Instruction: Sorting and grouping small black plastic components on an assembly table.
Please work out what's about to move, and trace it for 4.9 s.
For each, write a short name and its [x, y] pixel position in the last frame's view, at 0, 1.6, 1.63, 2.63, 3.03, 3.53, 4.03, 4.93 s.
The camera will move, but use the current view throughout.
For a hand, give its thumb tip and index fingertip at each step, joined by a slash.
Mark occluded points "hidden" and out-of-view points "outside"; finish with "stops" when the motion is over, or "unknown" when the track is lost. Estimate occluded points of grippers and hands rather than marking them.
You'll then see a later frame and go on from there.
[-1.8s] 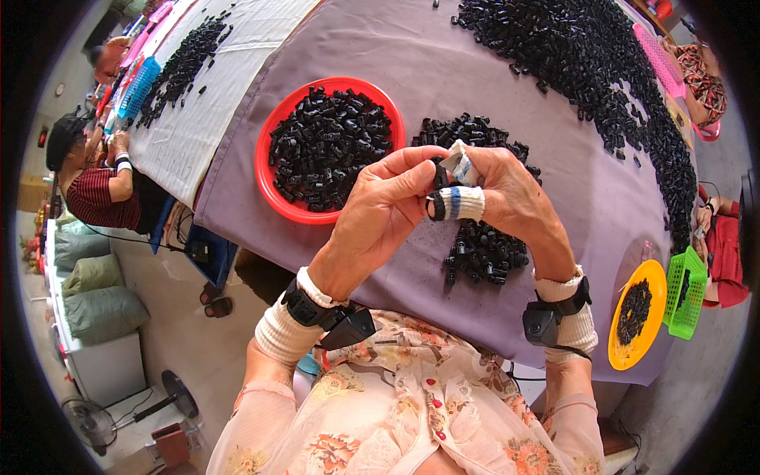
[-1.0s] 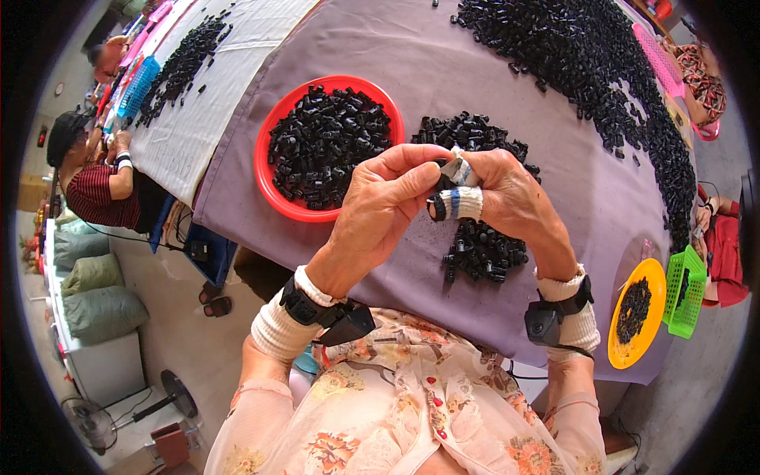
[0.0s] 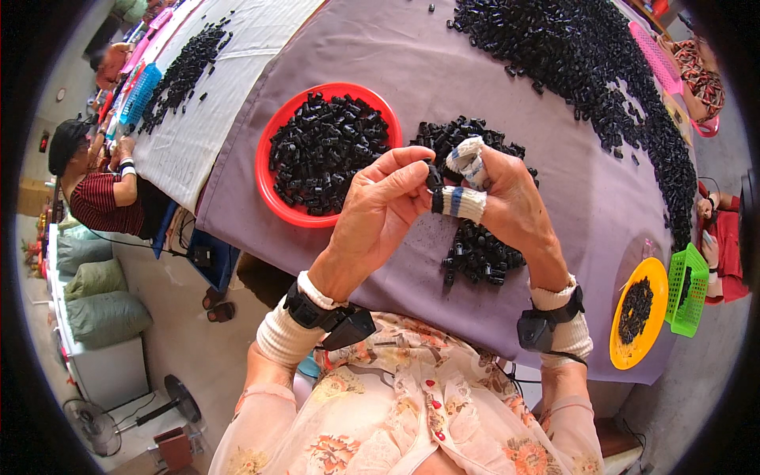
small black plastic component: [433, 177] [351, 146] [351, 146] hidden hidden hidden hidden hidden
small black plastic component: hidden hidden hidden [416, 171] [416, 170] [413, 172] [421, 175] [426, 188]
left hand: [409, 163]/[427, 149] [331, 140]/[344, 131] [323, 134]/[329, 123] [410, 170]/[423, 162] [393, 160]/[416, 146] [397, 163]/[418, 148] [406, 166]/[425, 151] [414, 175]/[430, 163]
right hand: [439, 195]/[454, 173] [475, 195]/[475, 194] [476, 195]/[480, 195] [467, 198]/[471, 194] [416, 202]/[442, 188] [416, 198]/[439, 185] [420, 201]/[440, 187] [420, 209]/[433, 201]

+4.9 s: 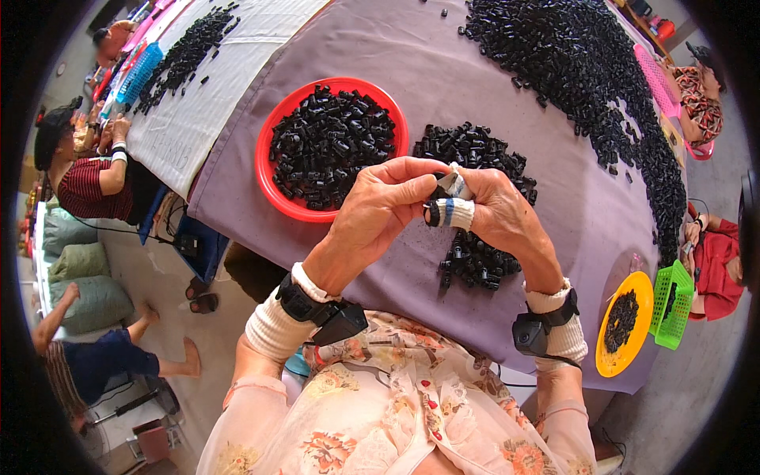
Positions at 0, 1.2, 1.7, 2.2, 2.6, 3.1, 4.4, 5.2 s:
small black plastic component: [437, 190] [443, 189] [444, 185] [444, 191] [447, 190] [449, 180] [447, 187] [444, 193]
small metal trimming blade: [448, 183] [455, 181] [457, 179] [456, 183] [457, 182] [463, 177] [458, 179] [453, 186]

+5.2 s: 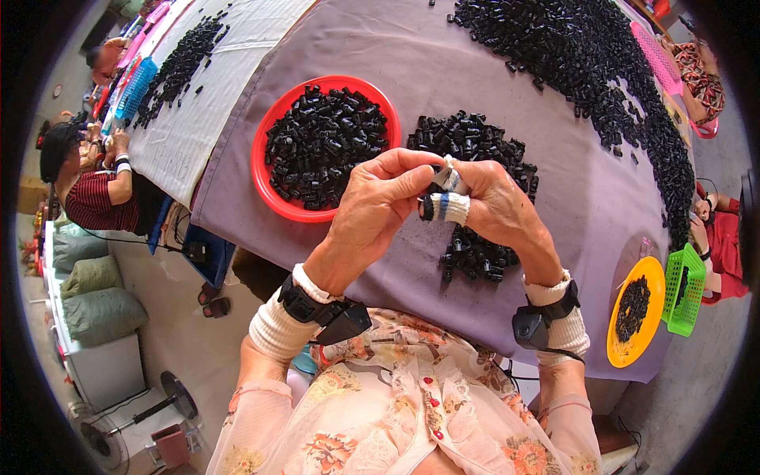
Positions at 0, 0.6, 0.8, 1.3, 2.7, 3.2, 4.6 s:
left hand: [424, 166]/[436, 159] [428, 169]/[436, 151] [425, 165]/[434, 152] [420, 162]/[437, 154] [447, 193]/[449, 180] [444, 209]/[445, 199] [397, 156]/[417, 146]
right hand: [429, 204]/[438, 195] [430, 200]/[442, 187] [428, 199]/[442, 188] [430, 202]/[443, 188] [500, 182]/[503, 184] [499, 192]/[498, 191] [422, 187]/[438, 177]

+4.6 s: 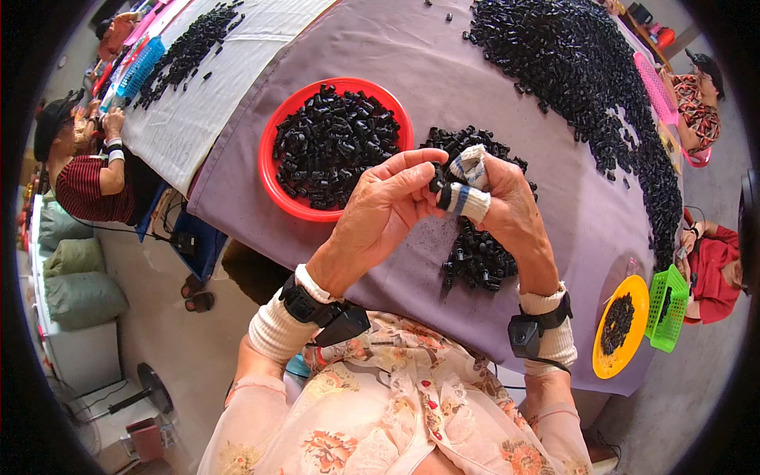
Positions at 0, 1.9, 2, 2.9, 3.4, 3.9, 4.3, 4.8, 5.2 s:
small black plastic component: [437, 177] [444, 187] [444, 187] [450, 192] [446, 198] [452, 194] stops
left hand: [420, 163]/[438, 155] [428, 175]/[447, 164] [429, 175]/[448, 165] [440, 175]/[455, 170] [437, 177]/[453, 175] [438, 174]/[454, 173] [438, 173]/[455, 171] stops
right hand: [440, 195]/[454, 187] [439, 212]/[453, 195] [439, 212]/[453, 195] [442, 213]/[457, 204] stops

